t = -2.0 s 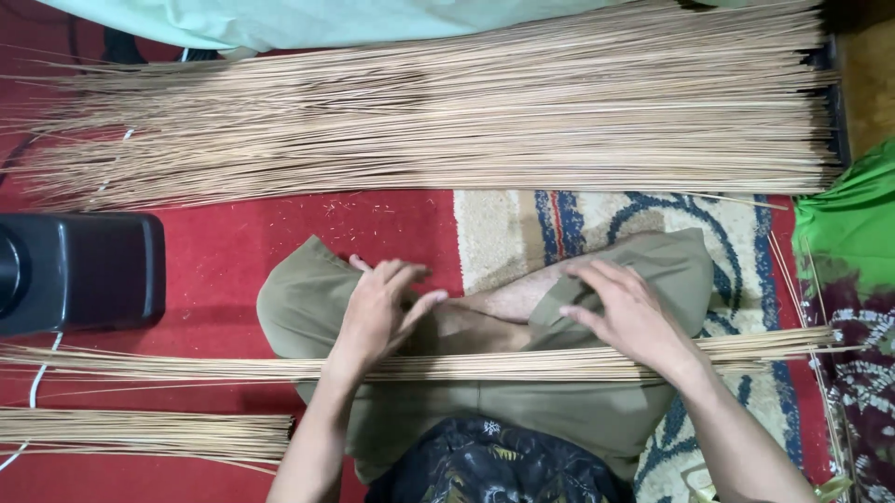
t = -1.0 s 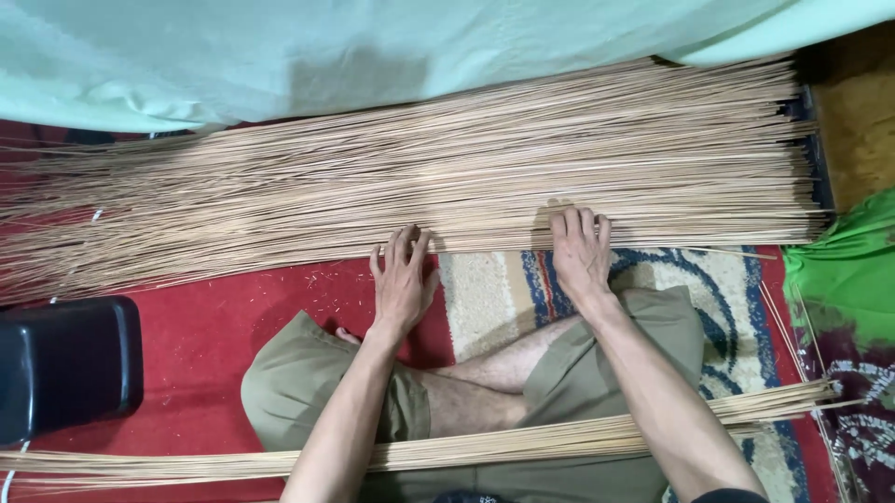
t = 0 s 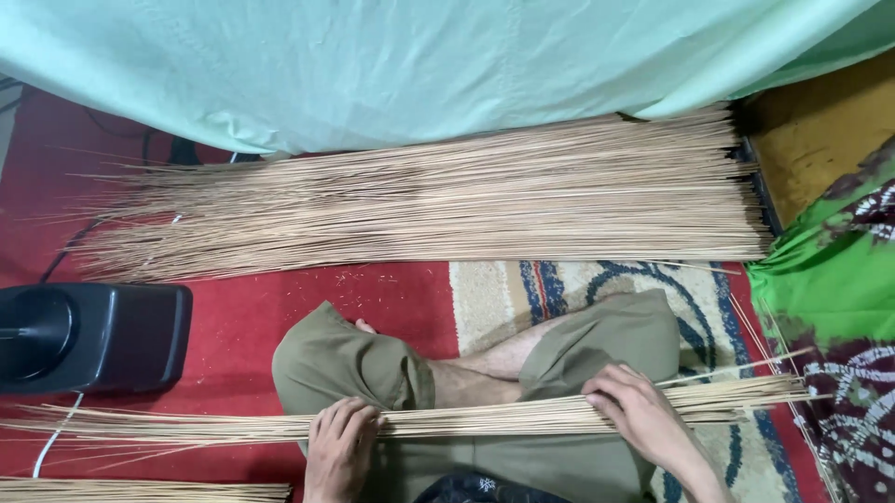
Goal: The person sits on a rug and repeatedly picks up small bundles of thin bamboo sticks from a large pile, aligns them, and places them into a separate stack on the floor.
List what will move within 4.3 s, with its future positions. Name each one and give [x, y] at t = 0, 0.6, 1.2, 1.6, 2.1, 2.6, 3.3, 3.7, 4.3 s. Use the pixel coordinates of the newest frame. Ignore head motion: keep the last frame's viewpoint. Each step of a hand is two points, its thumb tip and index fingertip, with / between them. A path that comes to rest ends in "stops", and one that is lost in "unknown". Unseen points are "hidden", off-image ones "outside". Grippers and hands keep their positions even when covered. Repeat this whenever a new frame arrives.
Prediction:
thin bamboo stick: hidden hidden hidden hidden [455, 275] [466, 365] [467, 382] [467, 392] [467, 392]
left hand: [382, 424]/[378, 410] [403, 366]/[393, 349] [460, 266]/[453, 245] [451, 261]/[445, 237] [447, 277]/[449, 274] [414, 383]/[418, 364] [424, 360]/[413, 350] [429, 296]/[425, 275] [438, 286]/[429, 253]
right hand: [589, 402]/[589, 398] [580, 352]/[578, 346] [562, 240]/[560, 236] [556, 237]/[558, 240] [579, 263]/[575, 262] [605, 352]/[605, 338] [588, 350]/[588, 340] [559, 271]/[556, 268] [555, 256]/[556, 256]

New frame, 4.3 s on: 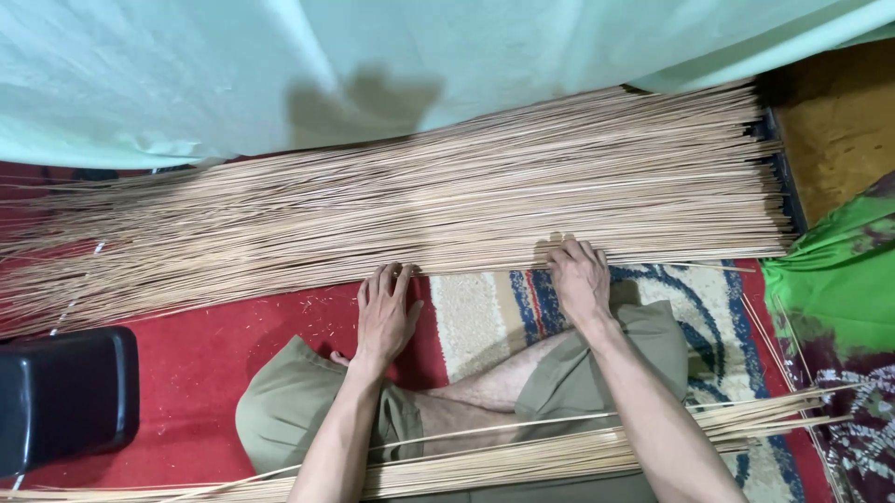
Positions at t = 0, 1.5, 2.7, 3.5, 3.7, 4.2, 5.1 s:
small bundle of bamboo sticks: [454, 471] outside outside [436, 458] [439, 467] [436, 484] [436, 484]
left hand: [421, 303]/[409, 267] [395, 485]/[387, 473] [366, 486]/[368, 487] [381, 464]/[375, 448] outside/[380, 449] [407, 307]/[395, 281] [391, 272]/[388, 268]
right hand: [548, 262]/[549, 262] [613, 423]/[610, 409] [615, 431]/[611, 420] [596, 443]/[580, 404] [559, 480]/[554, 398] [540, 257]/[541, 248] [547, 248]/[547, 245]

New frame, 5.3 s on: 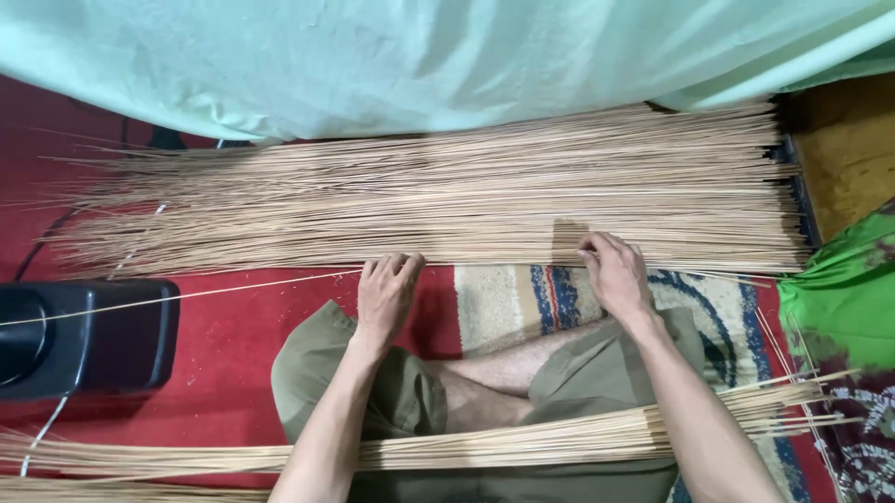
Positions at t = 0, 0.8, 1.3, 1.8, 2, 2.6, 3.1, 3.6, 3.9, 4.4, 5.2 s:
thin bamboo stick: [441, 263] [457, 406] hidden hidden hidden hidden hidden hidden hidden hidden hidden
thin bamboo stick: hidden hidden hidden hidden hidden [448, 261] [443, 342] hidden hidden hidden hidden
thin bamboo stick: hidden hidden hidden hidden hidden [460, 274] [460, 274] [460, 274] [460, 274] [454, 276] [446, 300]
left hand: [418, 265]/[423, 262] [399, 439]/[407, 412] [401, 427]/[393, 421] [424, 293]/[419, 279] [433, 276]/[430, 264] [435, 264]/[428, 264] [406, 362]/[408, 350] [383, 449]/[384, 435] [389, 450]/[388, 431] [421, 298]/[421, 282] [421, 308]/[410, 305]
right hand: [581, 253]/[581, 250] [610, 382]/[600, 364] [608, 416]/[601, 396] [562, 269]/[559, 264] [555, 262]/[556, 260] [565, 256]/[564, 255] [601, 305]/[595, 296] [632, 419]/[627, 408] [629, 418]/[620, 398] [549, 287]/[546, 275] [584, 291]/[578, 289]

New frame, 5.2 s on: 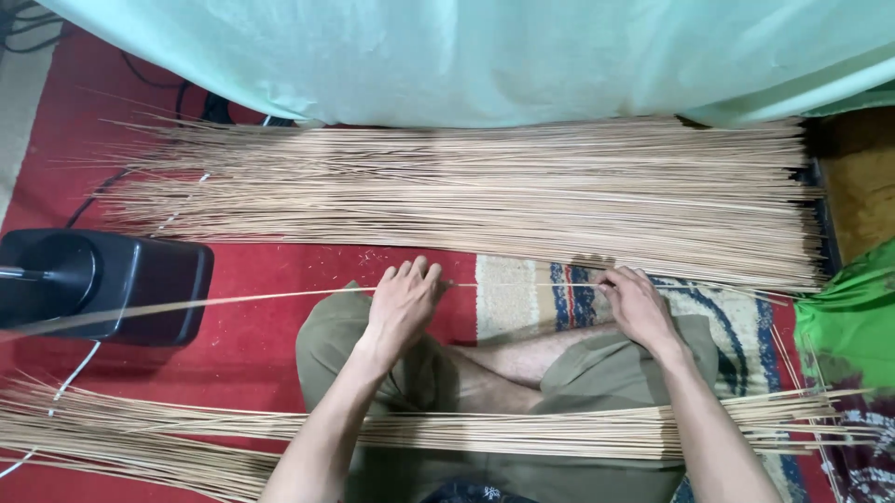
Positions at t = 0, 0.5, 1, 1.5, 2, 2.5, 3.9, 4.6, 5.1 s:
thin bamboo stick: [468, 285] [481, 385] hidden hidden hidden hidden hidden hidden hidden
left hand: [443, 290]/[432, 287] [394, 410]/[396, 398] [378, 421]/[373, 414] [461, 280]/[456, 275] [456, 270]/[460, 250] [461, 253]/[466, 247] [422, 439]/[430, 410] [417, 425]/[408, 420] [431, 477]/[418, 407]
right hand: [604, 289]/[598, 287] [621, 368]/[606, 356] [590, 416]/[590, 407] [586, 280]/[587, 274] [581, 263]/[582, 261] [605, 258]/[602, 256] [588, 453]/[589, 405] [593, 453]/[589, 427] [565, 471]/[575, 406]

